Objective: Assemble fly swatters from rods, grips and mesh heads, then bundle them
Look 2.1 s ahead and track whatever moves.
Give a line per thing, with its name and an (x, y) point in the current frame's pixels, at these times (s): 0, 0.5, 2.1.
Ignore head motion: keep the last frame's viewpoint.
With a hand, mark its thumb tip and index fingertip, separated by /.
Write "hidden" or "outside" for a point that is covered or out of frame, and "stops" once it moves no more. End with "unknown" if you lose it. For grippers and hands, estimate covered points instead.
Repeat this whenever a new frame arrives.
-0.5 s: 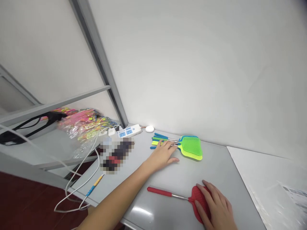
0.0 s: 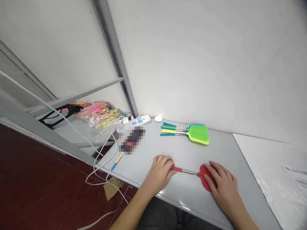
red mesh swatter head with metal rod: (204, 176) (237, 179) (232, 178)
red swatter grip: (172, 167) (189, 170) (141, 144)
left hand: (177, 173)/(175, 169) (194, 177)/(190, 175) (142, 148)/(143, 143)
right hand: (208, 176)/(205, 167) (204, 176)/(197, 174) (215, 184)/(201, 176)

